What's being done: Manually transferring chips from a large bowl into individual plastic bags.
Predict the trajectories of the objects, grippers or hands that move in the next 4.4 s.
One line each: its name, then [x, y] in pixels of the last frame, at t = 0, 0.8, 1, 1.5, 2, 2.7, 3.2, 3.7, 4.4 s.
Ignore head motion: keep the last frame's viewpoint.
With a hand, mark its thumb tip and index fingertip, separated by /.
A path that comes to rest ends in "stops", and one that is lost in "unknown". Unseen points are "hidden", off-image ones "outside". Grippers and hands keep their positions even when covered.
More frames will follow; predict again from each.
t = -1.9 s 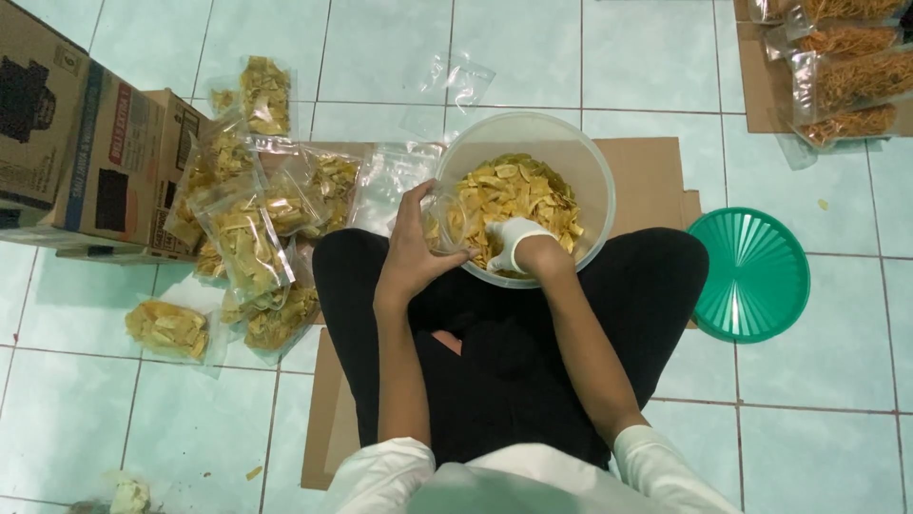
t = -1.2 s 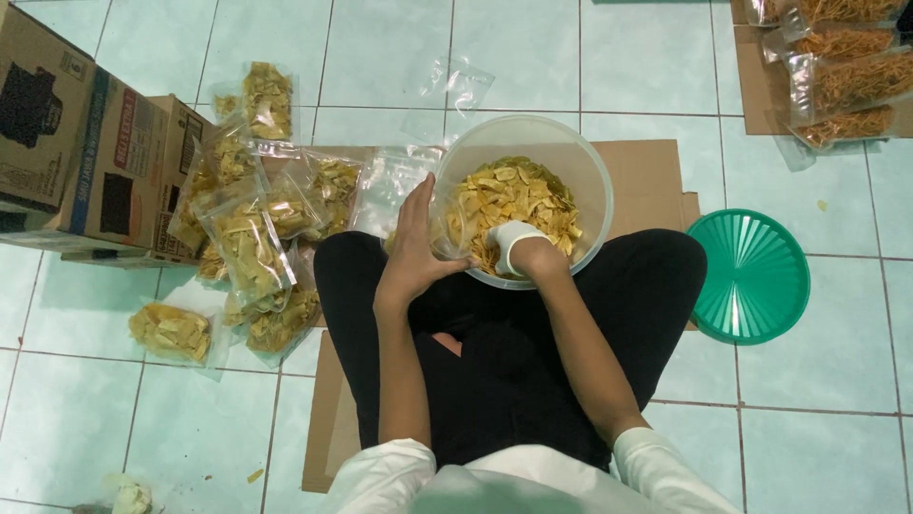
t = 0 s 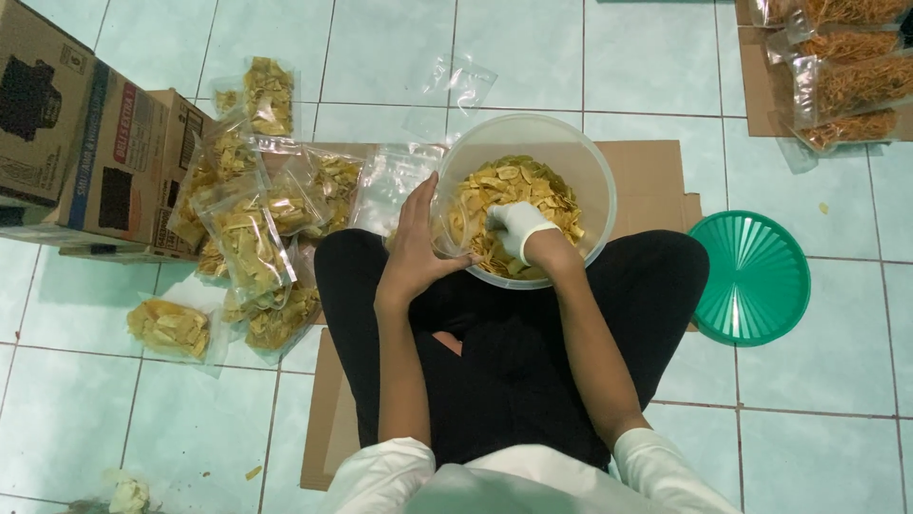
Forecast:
right hand: [495, 232]/[487, 222] [495, 222]/[489, 214] [497, 209]/[492, 205] [496, 194]/[492, 183] [497, 197]/[493, 192] [489, 184]/[478, 170] [487, 272]/[483, 240] [489, 266]/[491, 255] [491, 226]/[483, 207]

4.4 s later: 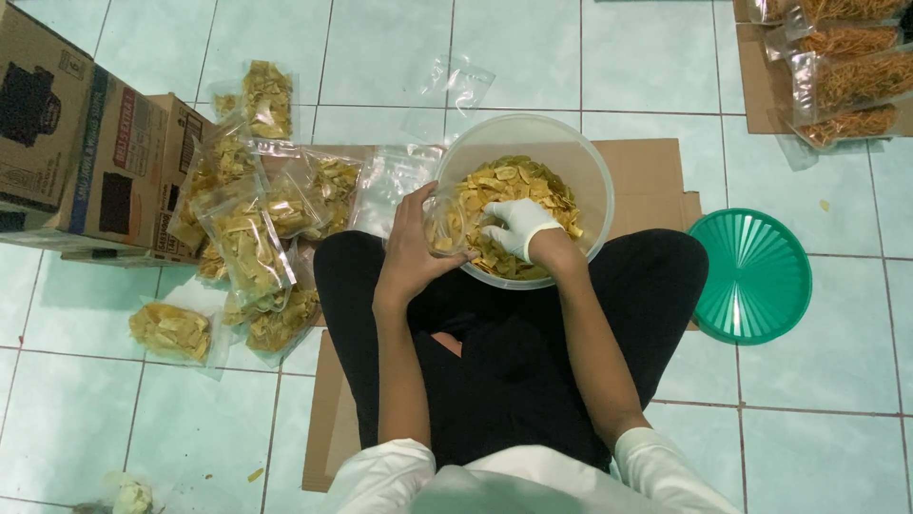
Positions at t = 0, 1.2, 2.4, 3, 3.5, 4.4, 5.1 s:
left hand: [476, 258]/[437, 186] [476, 258]/[435, 186] [477, 252]/[456, 187] [483, 248]/[439, 183] stops
right hand: [489, 226]/[481, 208] [460, 207]/[454, 191] [454, 234]/[454, 239] [478, 262]/[474, 237] [489, 262]/[484, 248] [504, 277]/[509, 251] [502, 270]/[510, 260]

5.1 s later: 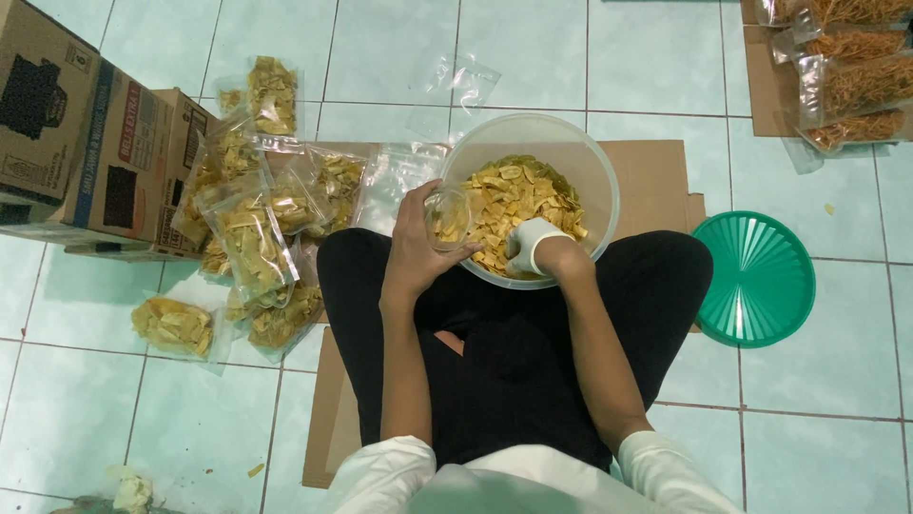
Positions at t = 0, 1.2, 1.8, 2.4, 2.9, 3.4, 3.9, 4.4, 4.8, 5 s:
right hand: [506, 270]/[514, 261] [507, 217]/[500, 216] [491, 189]/[496, 176] [492, 214]/[494, 176] [494, 271]/[495, 252] [498, 230]/[487, 220] [493, 211]/[485, 196] [501, 181]/[512, 162] [478, 201]/[469, 182] [498, 187]/[500, 160]

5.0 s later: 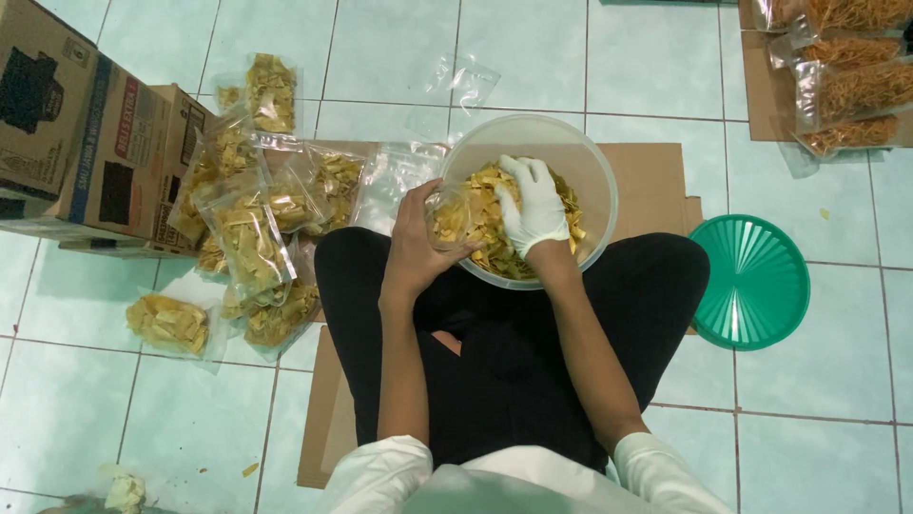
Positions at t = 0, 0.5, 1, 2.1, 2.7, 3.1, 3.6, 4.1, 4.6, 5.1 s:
right hand: [498, 186]/[501, 159] [496, 272]/[503, 257] [499, 273]/[504, 255] [493, 264]/[497, 242] [507, 196]/[506, 189] [508, 187]/[510, 179] [471, 200]/[473, 178] [488, 276]/[497, 248] [494, 275]/[499, 251] [497, 263]/[498, 255]

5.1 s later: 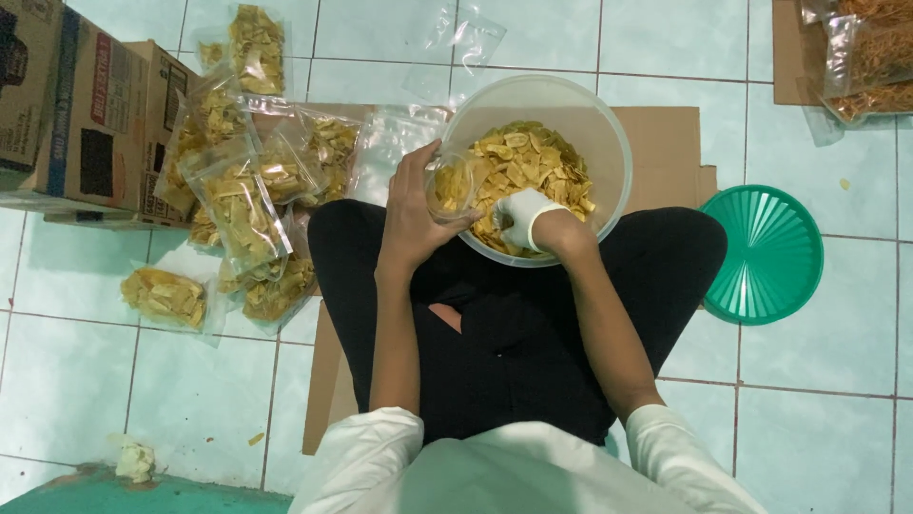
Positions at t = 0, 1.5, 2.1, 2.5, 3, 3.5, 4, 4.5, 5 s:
clear plastic bag of chips: [454, 187] [456, 189] [455, 189] [443, 192] [396, 199] [442, 194] stops
left hand: [488, 215]/[440, 141] [487, 216]/[443, 142] [488, 217]/[441, 141] [476, 206]/[418, 140] [439, 207]/[359, 148] [481, 223]/[430, 138] [481, 226]/[435, 137] stops
right hand: [503, 234]/[503, 226] [506, 148]/[512, 133] [508, 148]/[502, 131] [483, 186]/[475, 134] [487, 246]/[494, 217] [497, 238]/[492, 221] [499, 198]/[489, 182] [500, 192]/[493, 177] [483, 172]/[469, 167]

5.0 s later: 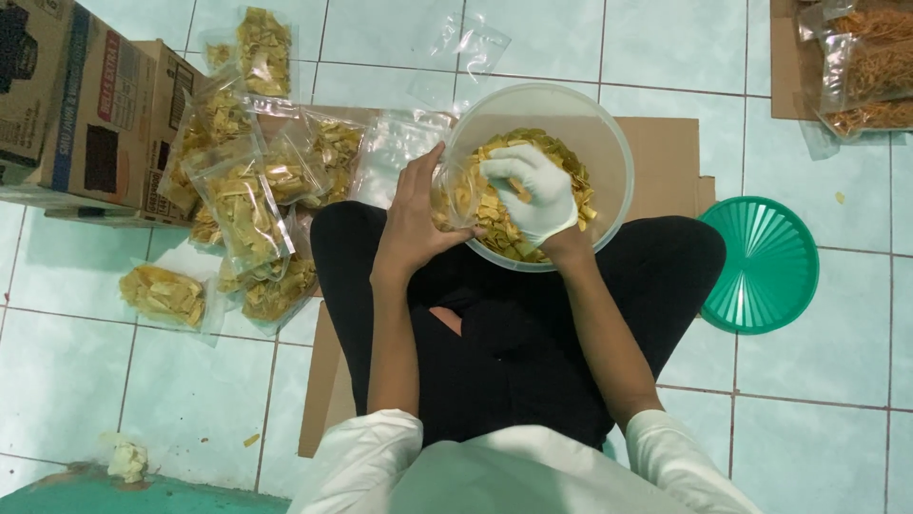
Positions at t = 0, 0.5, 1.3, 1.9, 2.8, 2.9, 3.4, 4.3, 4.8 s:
right hand: [491, 175]/[478, 170] [517, 172]/[483, 142] [503, 238]/[517, 231] [502, 233]/[519, 232] [526, 197]/[524, 195] [529, 190]/[529, 185] [518, 177]/[510, 149] [513, 191]/[513, 170] [528, 172]/[531, 156]

